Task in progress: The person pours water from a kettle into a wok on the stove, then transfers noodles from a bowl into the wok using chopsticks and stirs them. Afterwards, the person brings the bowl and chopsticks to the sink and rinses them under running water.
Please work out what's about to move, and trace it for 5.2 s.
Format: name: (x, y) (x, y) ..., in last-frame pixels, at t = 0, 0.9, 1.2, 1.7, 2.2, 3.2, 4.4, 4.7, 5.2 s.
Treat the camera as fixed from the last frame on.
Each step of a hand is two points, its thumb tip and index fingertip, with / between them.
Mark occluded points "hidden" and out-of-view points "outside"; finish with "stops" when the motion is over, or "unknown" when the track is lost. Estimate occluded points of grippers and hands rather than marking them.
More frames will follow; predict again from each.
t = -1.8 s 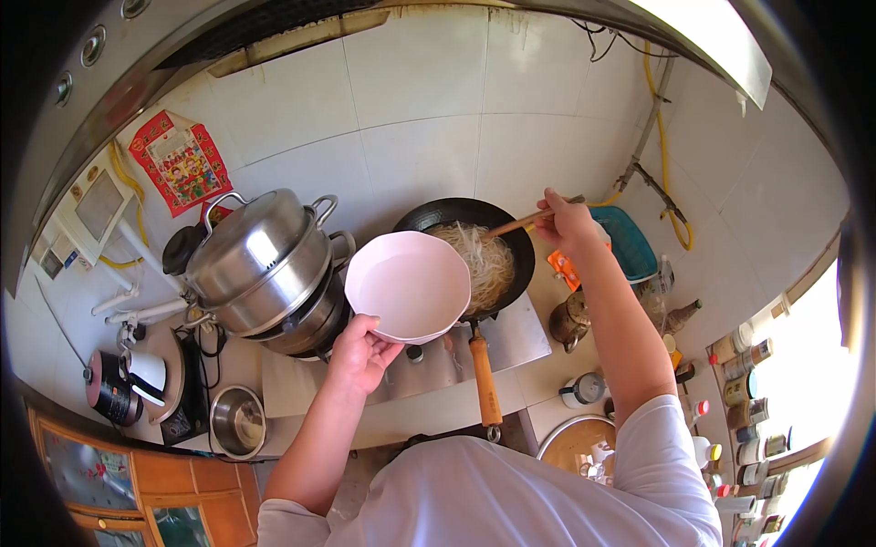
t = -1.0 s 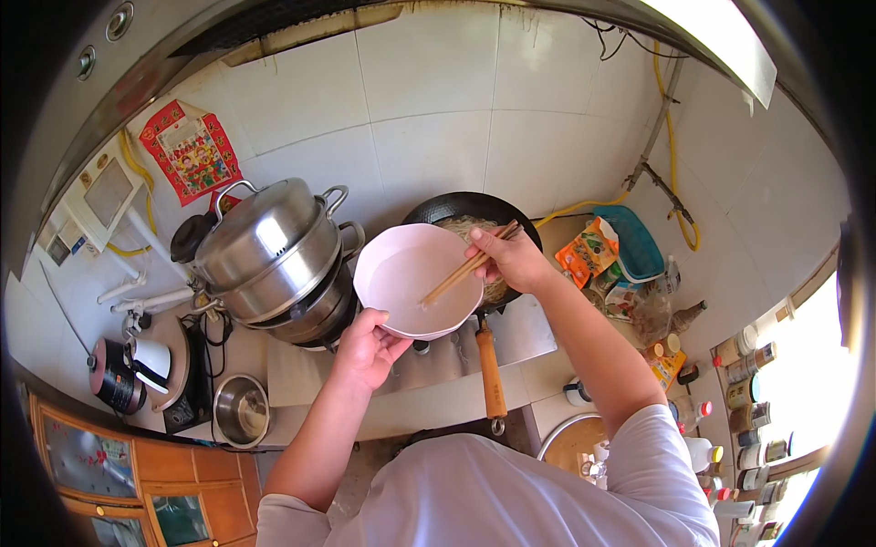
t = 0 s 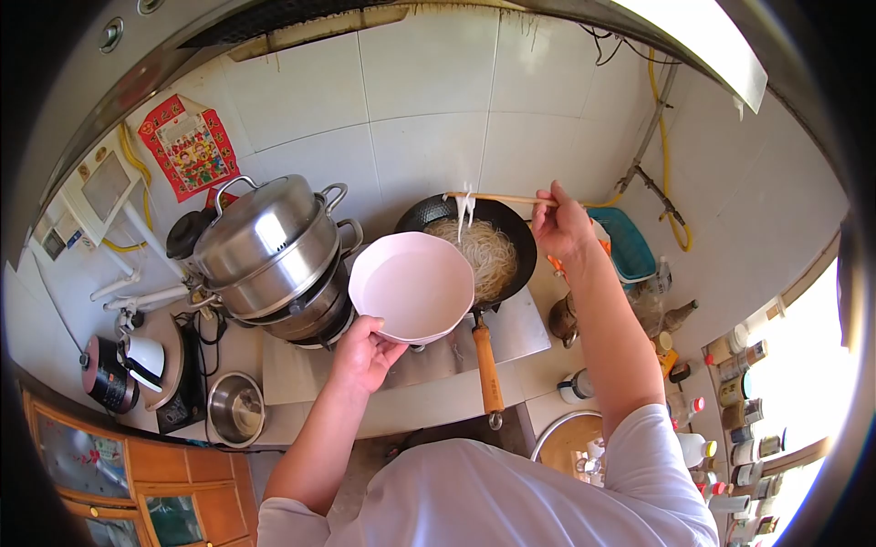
pink bowl: (412, 287) (306, 459) outside hidden hidden hidden hidden hidden hidden
pair of wooden chopsticks: (504, 198) (392, 390) (298, 483) outside hidden hidden hidden hidden hidden
left hand: (379, 316)/(389, 308) (288, 502)/(303, 474) outside unknown
right hand: (554, 180)/(540, 191) (439, 363)/(415, 375) (312, 457)/(309, 465) outside unknown

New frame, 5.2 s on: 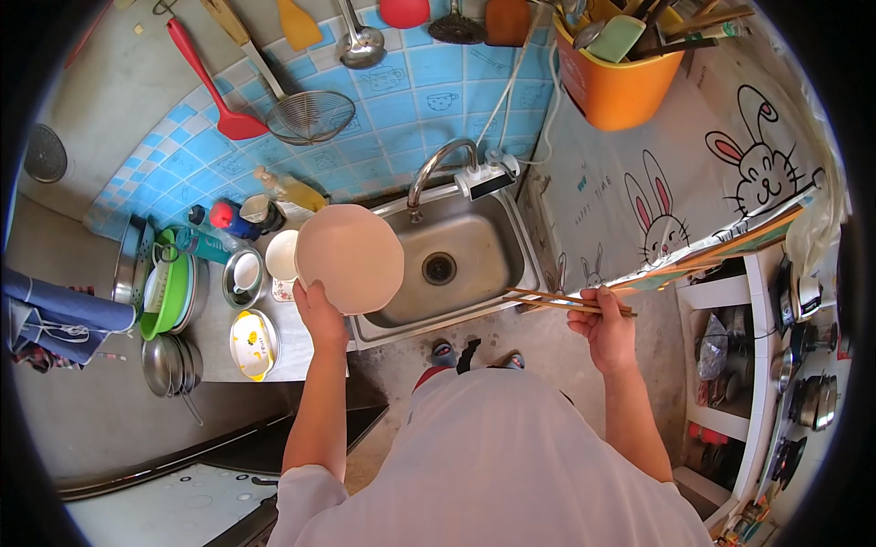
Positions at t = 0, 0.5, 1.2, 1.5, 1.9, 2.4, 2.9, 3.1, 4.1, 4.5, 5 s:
pink bowl: (349, 258) (344, 255) (336, 247) (331, 244) (337, 243) (335, 243) (332, 241) (333, 242) (338, 246) (338, 246) (332, 239)
pair of wooden chopsticks: (568, 301) (569, 304) (569, 306) (569, 306) (480, 255) (433, 245) (426, 246) (426, 248) (416, 262) (412, 263) (406, 256)
left hand: (319, 278)/(315, 263) (312, 276)/(307, 259) (299, 270)/(289, 250) (296, 268)/(286, 248) (297, 270)/(288, 249) (297, 268)/(283, 245) (293, 261)/(282, 238) (295, 259)/(284, 238) (304, 249)/(295, 232) (304, 244)/(297, 233) (303, 231)/(287, 220)
right hand: (605, 285)/(585, 292) (606, 286)/(585, 295) (605, 288)/(586, 295) (607, 288)/(586, 296) (506, 237)/(491, 236) (436, 229)/(432, 228) (428, 231)/(425, 231) (427, 234)/(424, 232) (415, 248)/(413, 252) (411, 246)/(408, 252) (406, 236)/(403, 243)

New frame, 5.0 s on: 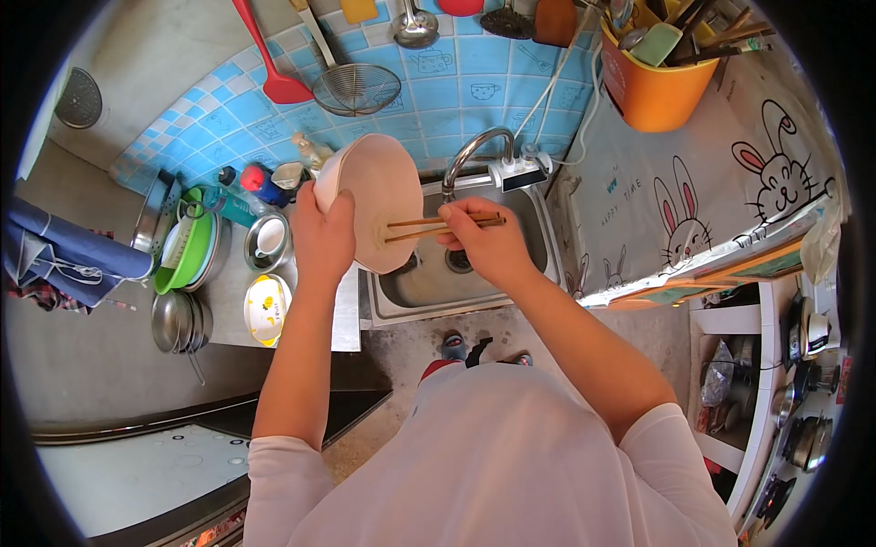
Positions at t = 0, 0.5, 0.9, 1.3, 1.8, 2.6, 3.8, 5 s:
pink bowl: (371, 201) (369, 200) (366, 196) (358, 201) (461, 282) (759, 463) hidden hidden
pair of wooden chopsticks: (442, 226) (438, 226) (431, 225) (439, 216) (567, 313) (756, 511) hidden hidden
left hand: (345, 188)/(327, 178) (344, 181)/(324, 172) (344, 176)/(319, 164) (317, 203)/(318, 192) (418, 295)/(415, 263) (770, 450)/(770, 438) unknown
right hand: (445, 205)/(440, 213) (441, 204)/(435, 212) (437, 202)/(432, 212) (440, 199)/(437, 206) (586, 305)/(578, 306) (760, 514)/(756, 510) unknown

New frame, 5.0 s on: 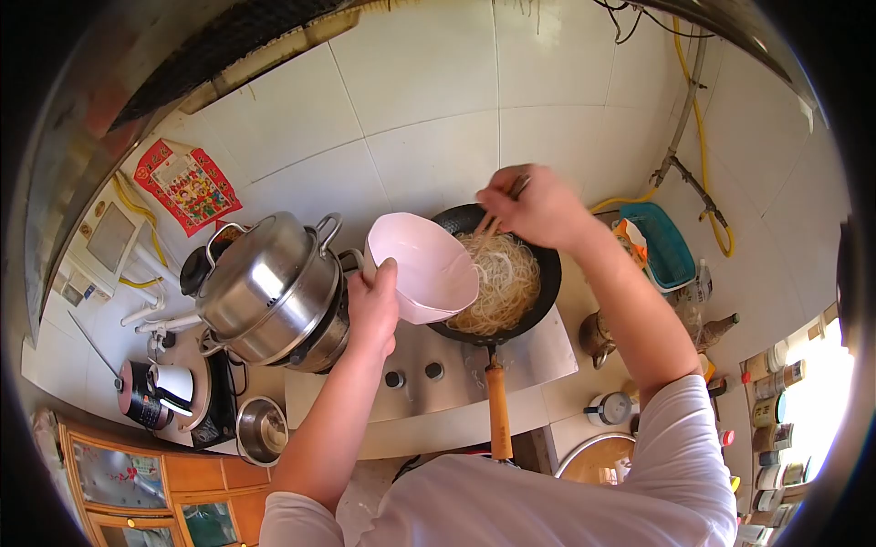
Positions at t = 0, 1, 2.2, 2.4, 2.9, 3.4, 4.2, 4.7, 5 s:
pink bowl: (422, 268) (422, 273) (422, 280) (422, 282) (421, 283) stops
pair of wooden chopsticks: (495, 213) (466, 243) (508, 232) (469, 277) (459, 280) (462, 279) (461, 276) (463, 286) (510, 240)
left hand: (389, 258)/(382, 266) (389, 264)/(382, 271) (389, 269)/(383, 277) (390, 269)/(387, 277) (386, 272)/(383, 278) (385, 272)/(380, 279) (386, 274)/(382, 282) (388, 276)/(381, 283) (385, 281)/(379, 288)
right hand: (482, 198)/(495, 211) (458, 221)/(470, 232) (488, 225)/(493, 223) (466, 266)/(469, 264) (457, 274)/(458, 267) (456, 277)/(458, 269) (456, 270)/(461, 265) (454, 273)/(458, 268) (507, 225)/(514, 228)

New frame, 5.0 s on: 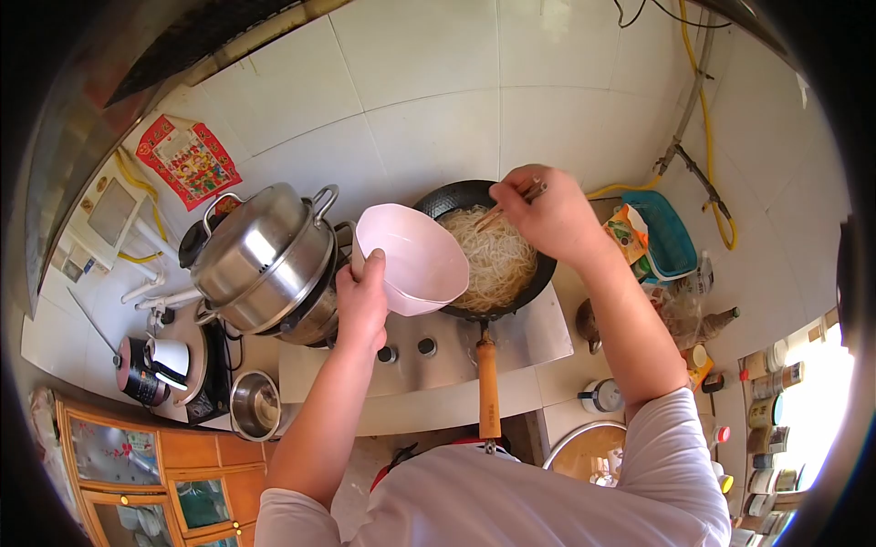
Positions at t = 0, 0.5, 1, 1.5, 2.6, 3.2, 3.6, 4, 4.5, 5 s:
pink bowl: (412, 258) (411, 256) (409, 254) (410, 256) (291, 447) (261, 504) (263, 512) (273, 506) (275, 514) outside
pair of wooden chopsticks: (502, 208) (496, 211) (465, 235) (492, 213) (468, 243) (499, 246) (470, 225) (474, 255) (504, 261) (284, 470)
pale noodles: (494, 261) (494, 261) (494, 261) (494, 261) (459, 272) (441, 280) (454, 270) (459, 270) (440, 276) hidden
left hand: (376, 248)/(372, 258) (373, 246)/(369, 255) (373, 244)/(370, 254) (371, 247)/(368, 255) (259, 476)/(272, 447) (242, 533)/(250, 510) (255, 542)/(260, 521) (264, 538)/(265, 515) (274, 543)/(272, 521) outside
right hand: (499, 192)/(507, 197) (479, 201)/(488, 203) (457, 224)/(461, 219) (485, 196)/(500, 195) (469, 223)/(477, 233) (499, 216)/(504, 229) (473, 204)/(477, 212) (492, 218)/(501, 229) (504, 232)/(509, 239) (271, 472)/(282, 459)

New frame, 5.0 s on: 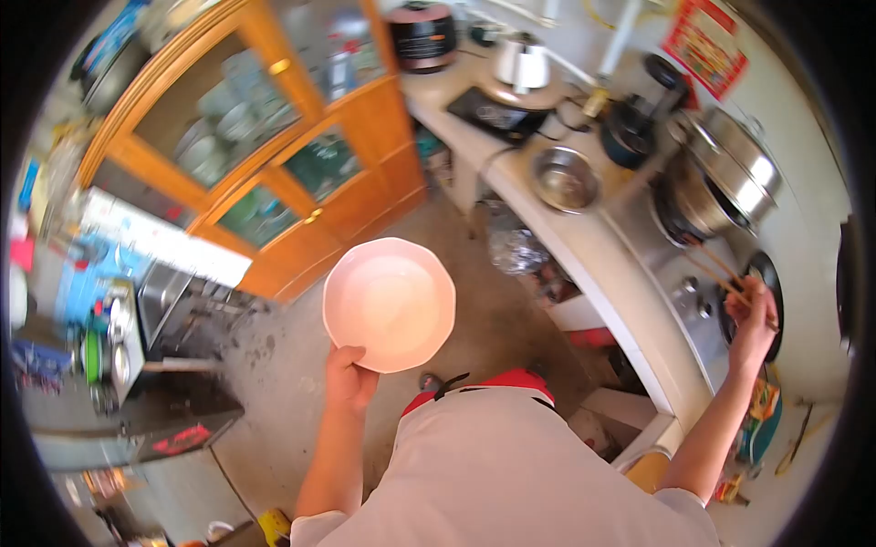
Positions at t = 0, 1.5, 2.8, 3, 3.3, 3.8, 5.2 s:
pink bowl: (389, 304) (91, 290) (142, 287) (142, 292) (142, 285) (149, 285) (116, 273)
pair of wooden chopsticks: (725, 279) (124, 277) (143, 264) (140, 268) stops
left hand: (360, 347)/(359, 311) (90, 309)/(82, 296) (138, 296)/(144, 293) (137, 302)/(143, 299) (137, 296)/(142, 291) (144, 298)/(146, 291) (112, 280)/(110, 269)
right hand: (762, 282)/(747, 278) (121, 267)/(126, 270) (140, 253)/(145, 252) stops

